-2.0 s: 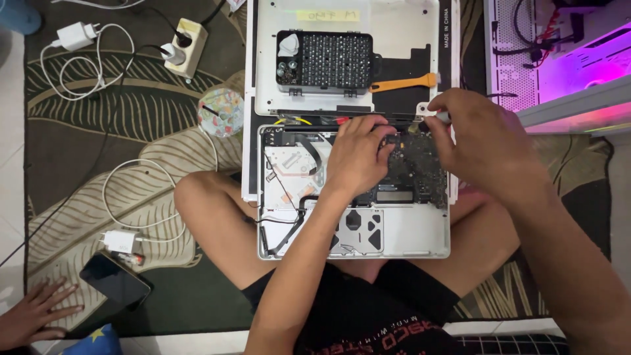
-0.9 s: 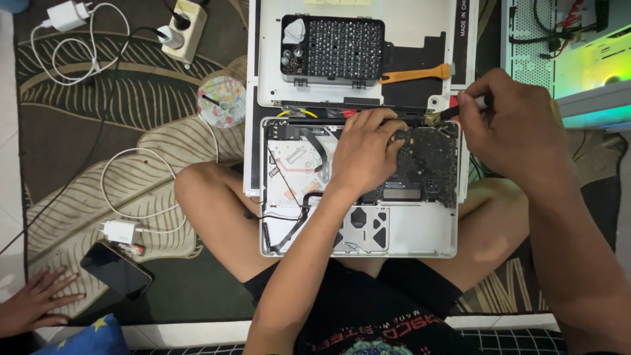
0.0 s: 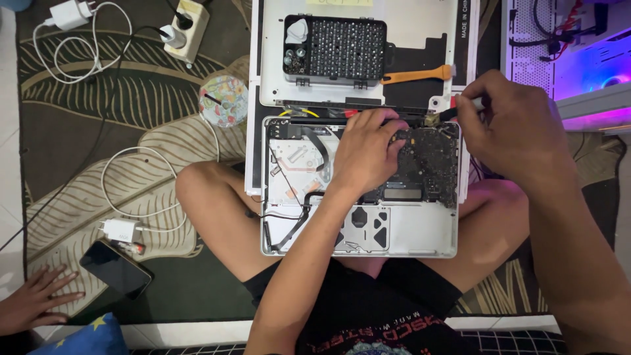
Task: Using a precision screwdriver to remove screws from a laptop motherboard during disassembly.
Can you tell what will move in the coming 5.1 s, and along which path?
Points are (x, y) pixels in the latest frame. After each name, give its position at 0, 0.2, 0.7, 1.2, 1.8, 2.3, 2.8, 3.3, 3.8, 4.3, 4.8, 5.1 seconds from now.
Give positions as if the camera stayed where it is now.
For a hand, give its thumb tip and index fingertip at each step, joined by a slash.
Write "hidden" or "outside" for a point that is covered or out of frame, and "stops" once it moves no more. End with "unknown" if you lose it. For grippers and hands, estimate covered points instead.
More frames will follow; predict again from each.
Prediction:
precision screwdriver: (450, 113) (447, 114) (445, 116) (444, 114) (444, 114) (445, 115) (434, 120) (437, 120) (440, 118) (446, 117) stops
right hand: (464, 103)/(473, 98) (461, 108)/(468, 99) (458, 121)/(459, 103) (459, 113)/(462, 100) (460, 115)/(462, 101) (455, 119)/(458, 99) (439, 109)/(459, 106) (445, 113)/(454, 108) (449, 130)/(448, 106) (452, 106)/(466, 102) (461, 101)/(473, 98) (461, 102)/(473, 98)

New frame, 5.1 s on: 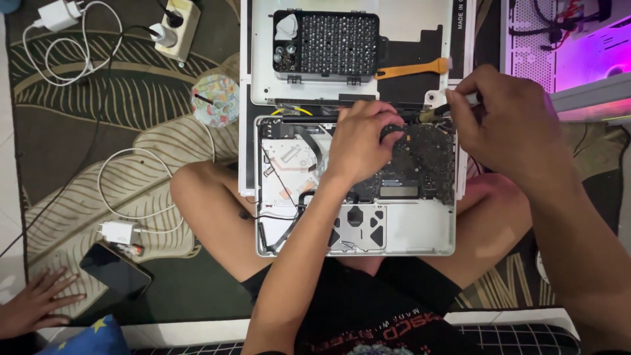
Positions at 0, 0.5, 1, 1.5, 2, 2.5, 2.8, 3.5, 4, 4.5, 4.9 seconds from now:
precision screwdriver: (444, 109) (441, 110) (434, 113) (432, 115) (445, 109) (444, 111) (442, 112) (438, 110) (433, 107) (434, 106) (441, 103)
right hand: (456, 97)/(468, 94) (447, 101)/(459, 94) (437, 114)/(444, 100) (438, 124)/(440, 96) (450, 107)/(462, 95) (450, 108)/(459, 100) (447, 106)/(457, 101) (436, 112)/(441, 95) (430, 106)/(442, 96) (431, 107)/(441, 88) (438, 112)/(450, 89)

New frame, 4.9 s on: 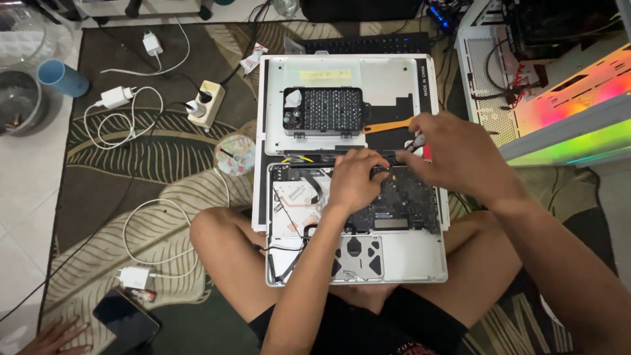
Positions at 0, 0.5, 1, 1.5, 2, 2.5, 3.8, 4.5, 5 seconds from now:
right hand: (411, 153)/(418, 137) (410, 149)/(417, 139) (412, 147)/(421, 140) (411, 139)/(419, 136) (403, 139)/(411, 136) (409, 144)/(412, 143) (407, 142)/(411, 134) (411, 146)/(409, 137) (405, 143)/(404, 136)

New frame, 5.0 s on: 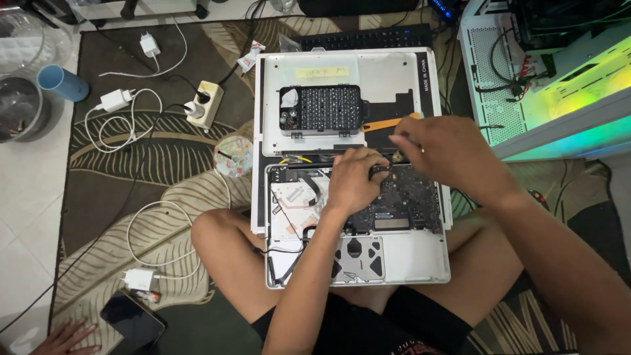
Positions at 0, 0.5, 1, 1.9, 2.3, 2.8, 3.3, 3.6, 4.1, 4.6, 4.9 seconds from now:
precision screwdriver: (405, 149) (408, 148) (410, 146) (405, 145) (408, 144) (406, 145) (406, 146) (405, 146) (429, 152) (454, 175) (462, 180)
left hand: (382, 177)/(386, 169) (383, 177)/(385, 170) (382, 176)/(384, 168) (388, 170)/(382, 167) (390, 169)/(382, 169) (389, 167)/(381, 167) (389, 168)/(382, 167) (388, 167)/(382, 168) (397, 187)/(380, 191) (405, 253)/(393, 244) (404, 254)/(392, 246)
right hand: (403, 143)/(402, 136) (416, 156)/(407, 141) (415, 154)/(413, 136) (408, 143)/(405, 130) (409, 141)/(410, 131) (407, 138)/(408, 133) (408, 138)/(408, 132) (408, 140)/(409, 132) (442, 141)/(437, 135) (472, 166)/(471, 155) (481, 174)/(483, 157)

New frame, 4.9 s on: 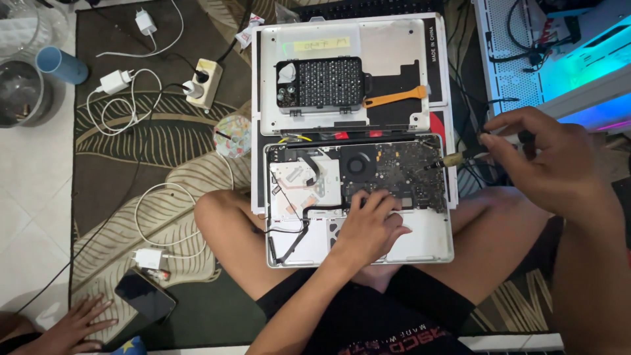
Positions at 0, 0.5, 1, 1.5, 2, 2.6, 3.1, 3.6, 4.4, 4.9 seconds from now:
precision screwdriver: (472, 153) (472, 154) (469, 154) (466, 155) (464, 153) (466, 158) (460, 152) (463, 150) stops
left hand: (409, 229)/(396, 221) (409, 228)/(398, 219) (410, 231)/(398, 221) (412, 231)/(399, 220) (436, 191)/(424, 167) (434, 181)/(428, 155) (432, 181)/(428, 154) (432, 179)/(431, 161) stops
right hand: (493, 146)/(496, 128) (486, 153)/(489, 137) (483, 148)/(489, 137) (477, 150)/(483, 137) (467, 140)/(478, 130) (474, 166)/(474, 152) (466, 152)/(464, 126) (473, 155)/(480, 127) (476, 151)/(482, 132) (468, 161)/(475, 126)

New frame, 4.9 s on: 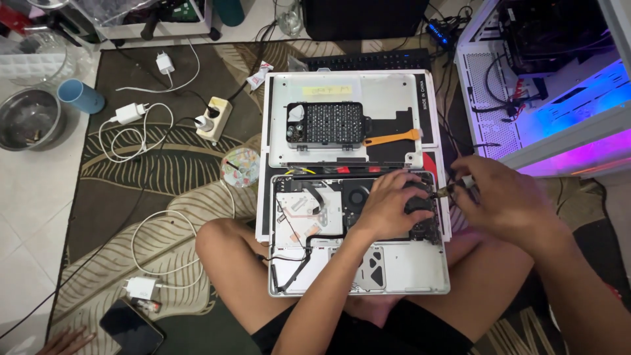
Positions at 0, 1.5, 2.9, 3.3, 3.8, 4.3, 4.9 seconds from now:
right hand: (456, 198)/(461, 167) (460, 190)/(474, 171) (461, 192)/(461, 169) (464, 188)/(467, 175) (461, 187)/(462, 174) (460, 190)/(462, 177) (459, 190)/(463, 171)

